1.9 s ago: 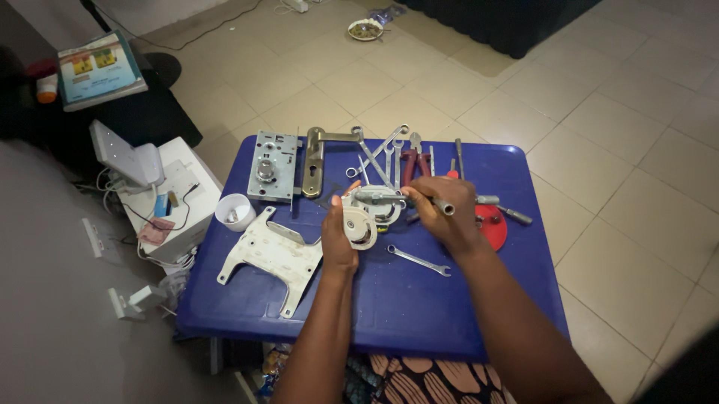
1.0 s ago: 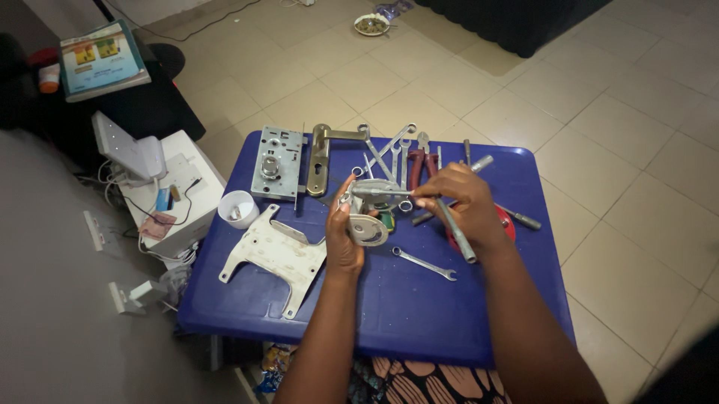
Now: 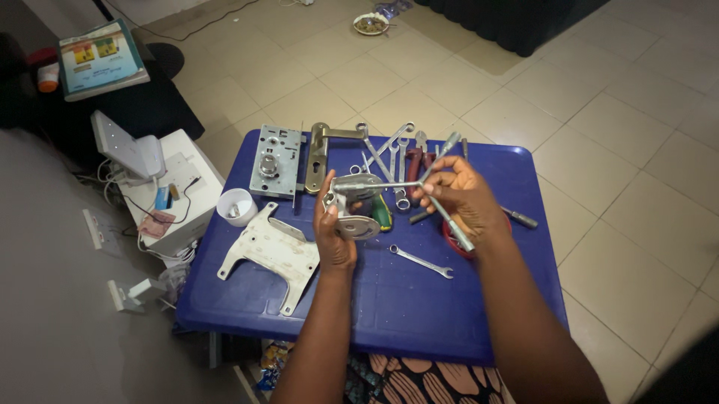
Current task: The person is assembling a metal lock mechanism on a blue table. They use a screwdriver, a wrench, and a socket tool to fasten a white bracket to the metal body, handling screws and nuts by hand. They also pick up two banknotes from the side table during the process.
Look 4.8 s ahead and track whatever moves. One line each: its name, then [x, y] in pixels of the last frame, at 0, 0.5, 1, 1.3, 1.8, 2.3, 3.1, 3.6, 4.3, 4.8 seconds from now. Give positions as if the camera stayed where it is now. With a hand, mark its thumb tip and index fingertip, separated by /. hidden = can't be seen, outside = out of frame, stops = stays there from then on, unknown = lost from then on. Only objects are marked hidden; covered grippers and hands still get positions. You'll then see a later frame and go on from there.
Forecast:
Y-shaped socket wrench: [420, 184] [420, 183] [417, 182] [417, 177] [428, 185] [422, 194] [421, 189] [427, 187] [429, 189] [421, 202]
left hand: [336, 208]/[332, 172] [340, 210]/[331, 174] [328, 203]/[329, 177] [320, 201]/[331, 177] [322, 196]/[341, 176] [312, 198]/[335, 177] [323, 198]/[335, 186] [333, 197]/[337, 186] [336, 199]/[338, 184] [327, 202]/[343, 189]
right hand: [427, 185]/[435, 170] [424, 199]/[433, 177] [420, 203]/[433, 180] [423, 199]/[437, 155] [425, 194]/[422, 183] [423, 197]/[418, 195] [418, 195]/[414, 187] [424, 188]/[419, 184] [416, 186]/[418, 188] [409, 206]/[409, 201]

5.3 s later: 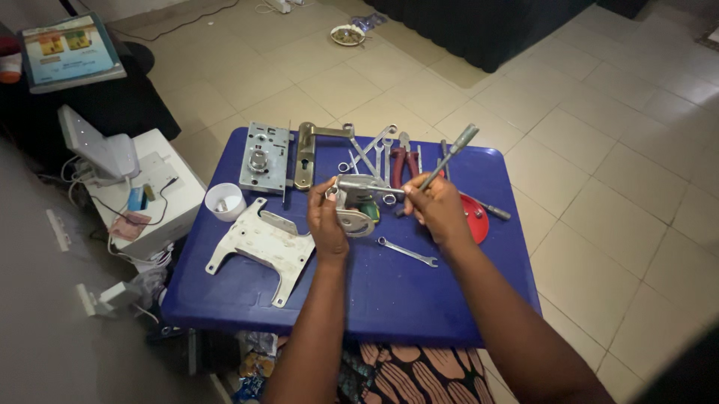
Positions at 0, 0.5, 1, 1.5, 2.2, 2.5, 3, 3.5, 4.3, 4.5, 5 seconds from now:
Y-shaped socket wrench: [418, 192] [408, 201] [412, 197] [411, 195] [406, 204] [413, 199] [410, 199] [405, 202] [405, 199] stops
left hand: [331, 195]/[335, 181] [316, 190]/[335, 179] [314, 190]/[333, 178] [317, 191]/[334, 179] [310, 189]/[338, 183] [310, 190]/[332, 180] [319, 191]/[335, 180] [318, 191]/[337, 181] [313, 190]/[334, 180] [314, 190]/[336, 181] [321, 186]/[341, 186]
right hand: [408, 188]/[406, 189] [403, 206]/[392, 200] [402, 198]/[396, 190] [398, 196]/[393, 189] [404, 212]/[387, 201] [405, 205]/[399, 196] [402, 198]/[395, 190] [404, 212]/[385, 201] [395, 203]/[388, 193] [393, 198]/[388, 192] [399, 206]/[386, 199]

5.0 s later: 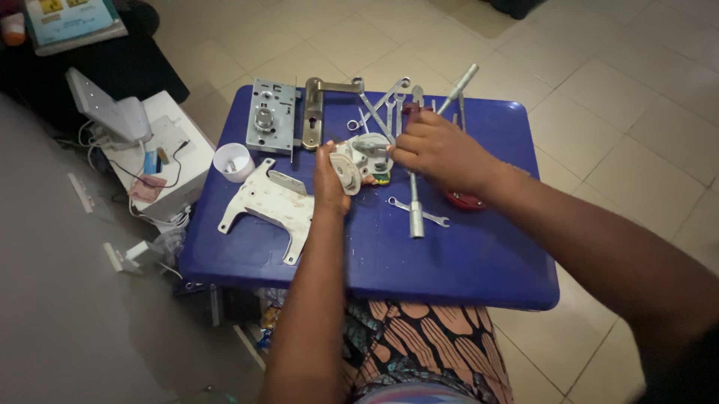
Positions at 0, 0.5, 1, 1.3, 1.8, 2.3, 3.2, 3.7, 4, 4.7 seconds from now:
right hand: [409, 162]/[396, 154] [421, 157]/[409, 145] [408, 155]/[400, 147] [408, 144]/[401, 140] [402, 161]/[388, 155] [409, 155]/[405, 152] [401, 153]/[399, 148] [413, 165]/[405, 155] [406, 157]/[404, 154] [404, 153]/[402, 151]

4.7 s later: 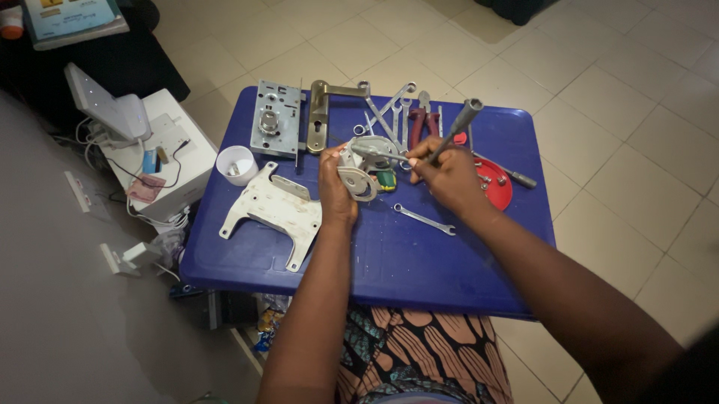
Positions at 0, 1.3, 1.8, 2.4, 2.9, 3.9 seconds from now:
right hand: [411, 162]/[409, 160] [413, 170]/[414, 164] [410, 165]/[411, 165] [412, 167]/[403, 163] [406, 169]/[410, 167] [416, 180]/[405, 169]

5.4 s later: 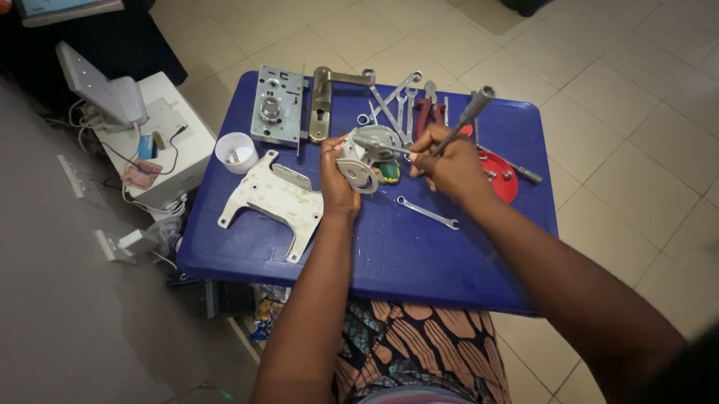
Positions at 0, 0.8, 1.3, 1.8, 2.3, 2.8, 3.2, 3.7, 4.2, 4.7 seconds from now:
Y-shaped socket wrench: [430, 155] [436, 144] [433, 154] [432, 148] [427, 146] [432, 145] [427, 146] [420, 150] [418, 137] [417, 140]
right hand: [413, 158]/[417, 155] [424, 155]/[420, 151] [415, 158]/[418, 155] [415, 152]/[413, 149] [410, 156]/[411, 148] [413, 149]/[415, 145] [415, 151]/[414, 149] [399, 165]/[396, 153] [411, 148]/[393, 128] [420, 150]/[393, 131]

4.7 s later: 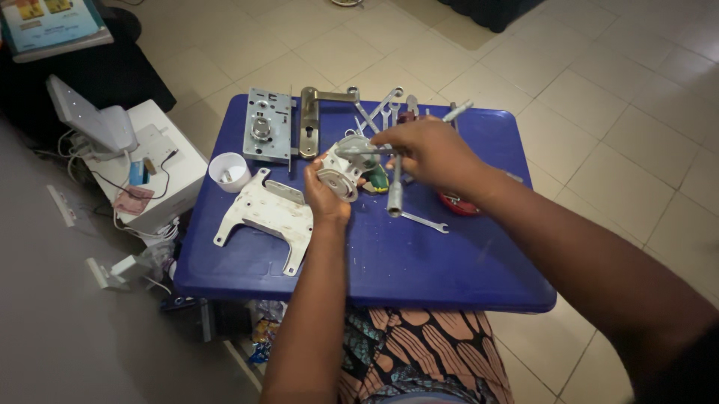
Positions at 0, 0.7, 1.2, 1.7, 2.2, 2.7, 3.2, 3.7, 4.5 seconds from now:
Y-shaped socket wrench: [400, 150] [404, 148] [406, 147] [402, 154] [414, 147] [406, 153] [411, 148] [408, 149] [415, 147]
right hand: [403, 159]/[376, 143] [384, 153]/[410, 155] [386, 146]/[405, 157] [395, 172]/[390, 167] [392, 157]/[405, 153] [389, 164]/[395, 159] [389, 143]/[396, 161] [386, 143]/[395, 159] [394, 140]/[401, 162]

